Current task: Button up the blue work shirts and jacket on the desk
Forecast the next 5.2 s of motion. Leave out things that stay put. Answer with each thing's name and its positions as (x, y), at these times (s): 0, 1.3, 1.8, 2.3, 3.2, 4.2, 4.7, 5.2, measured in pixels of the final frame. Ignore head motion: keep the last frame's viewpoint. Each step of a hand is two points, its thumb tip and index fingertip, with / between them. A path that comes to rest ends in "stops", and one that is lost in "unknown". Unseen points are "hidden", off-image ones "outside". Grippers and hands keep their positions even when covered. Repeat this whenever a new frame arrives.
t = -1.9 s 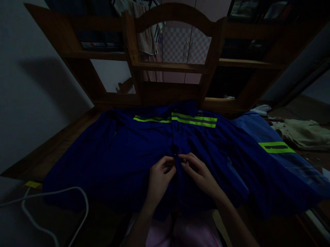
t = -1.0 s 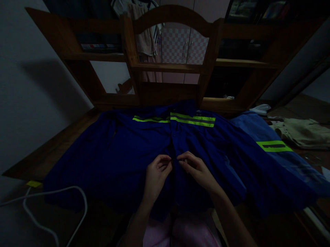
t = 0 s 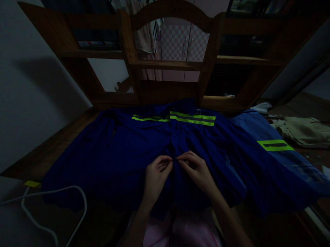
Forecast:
left hand: (173, 163)/(172, 160) (176, 164)/(174, 163) (177, 169)/(177, 162) (175, 168)/(175, 165) (177, 166)/(176, 167) (176, 164)/(178, 162) (177, 163)/(178, 164) (174, 162)/(177, 162)
right hand: (181, 161)/(177, 159) (179, 164)/(178, 164) (181, 167)/(179, 167) (180, 167)/(178, 167) (182, 164)/(182, 164) (183, 164)/(182, 163) (184, 167)/(181, 168) (184, 166)/(180, 167)

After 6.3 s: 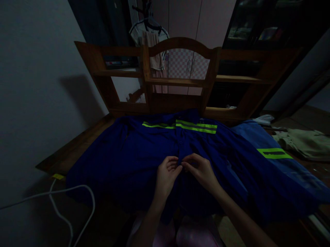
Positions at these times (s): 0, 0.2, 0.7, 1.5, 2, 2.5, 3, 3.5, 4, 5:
dark blue work jacket with reflective stripes: (180, 156) (180, 156) (180, 154) (180, 154) (180, 154) (180, 155) (180, 155) (180, 155) (180, 156) (187, 149)
left hand: (182, 166)/(178, 160) (182, 165)/(179, 159) (180, 166)/(180, 159) (186, 166)/(183, 160) (182, 166)/(183, 162) (179, 167)/(181, 163) (170, 172)/(172, 167) (135, 145)/(125, 140) (133, 134)/(131, 136) (182, 184)/(183, 164)
right hand: (184, 163)/(184, 162) (185, 162)/(185, 163) (187, 163)/(186, 166) (187, 162)/(188, 167) (187, 163)/(188, 168) (185, 164)/(187, 165) (196, 174)/(192, 175) (220, 157)/(227, 148) (228, 140)/(226, 139) (193, 168)/(192, 159)

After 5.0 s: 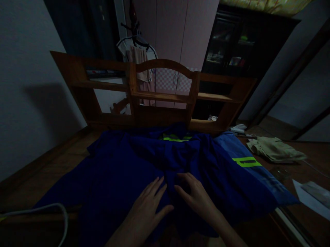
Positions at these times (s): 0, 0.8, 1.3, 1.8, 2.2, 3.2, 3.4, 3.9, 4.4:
left hand: (168, 205)/(169, 183) (154, 230)/(169, 208) (171, 192)/(175, 184) (172, 185)/(171, 185) (167, 189)/(165, 188) stops
right hand: (179, 186)/(178, 176) (194, 177)/(192, 173) (195, 177)/(192, 176) (193, 181)/(192, 181) (175, 185)/(174, 182) (172, 185)/(169, 186) (173, 188)/(170, 187) stops

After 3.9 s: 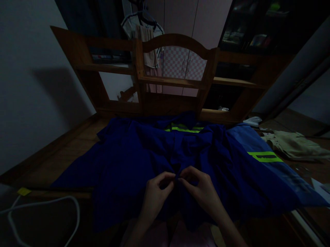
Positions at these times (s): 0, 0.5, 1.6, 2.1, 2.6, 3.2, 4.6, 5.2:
left hand: (175, 180)/(177, 178) (175, 180)/(177, 177) (174, 181)/(169, 181) (174, 178)/(171, 177) (173, 177)/(171, 173) (173, 178)/(172, 173) (174, 178)/(172, 174) (173, 177)/(170, 176)

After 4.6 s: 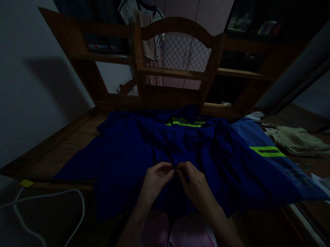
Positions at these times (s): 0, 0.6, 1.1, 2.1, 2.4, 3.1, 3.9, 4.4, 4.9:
left hand: (175, 172)/(173, 167) (174, 170)/(171, 170) (176, 173)/(171, 166) (173, 171)/(172, 165) (175, 170)/(174, 166) (176, 157)/(174, 152) (176, 166)/(176, 158) (181, 185)/(185, 179) (186, 186)/(190, 177)
right hand: (180, 171)/(178, 170) (180, 170)/(179, 171) (179, 166)/(179, 169) (180, 166)/(179, 168) (184, 167)/(181, 166) (199, 172)/(196, 174) (216, 159)/(216, 149) (196, 189)/(193, 175) (198, 185)/(193, 179)

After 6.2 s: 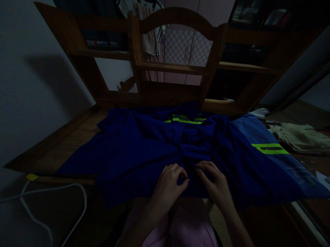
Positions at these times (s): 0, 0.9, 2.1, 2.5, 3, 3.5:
left hand: (187, 179)/(187, 178) (184, 176)/(188, 175) (186, 173)/(184, 173) (184, 176)/(181, 178) (186, 183)/(180, 176) (189, 186)/(184, 178)
right hand: (199, 170)/(196, 168) (195, 174)/(193, 177) (193, 180)/(189, 178) (192, 182)/(190, 181) (191, 181)/(191, 183) (194, 183)/(193, 186)

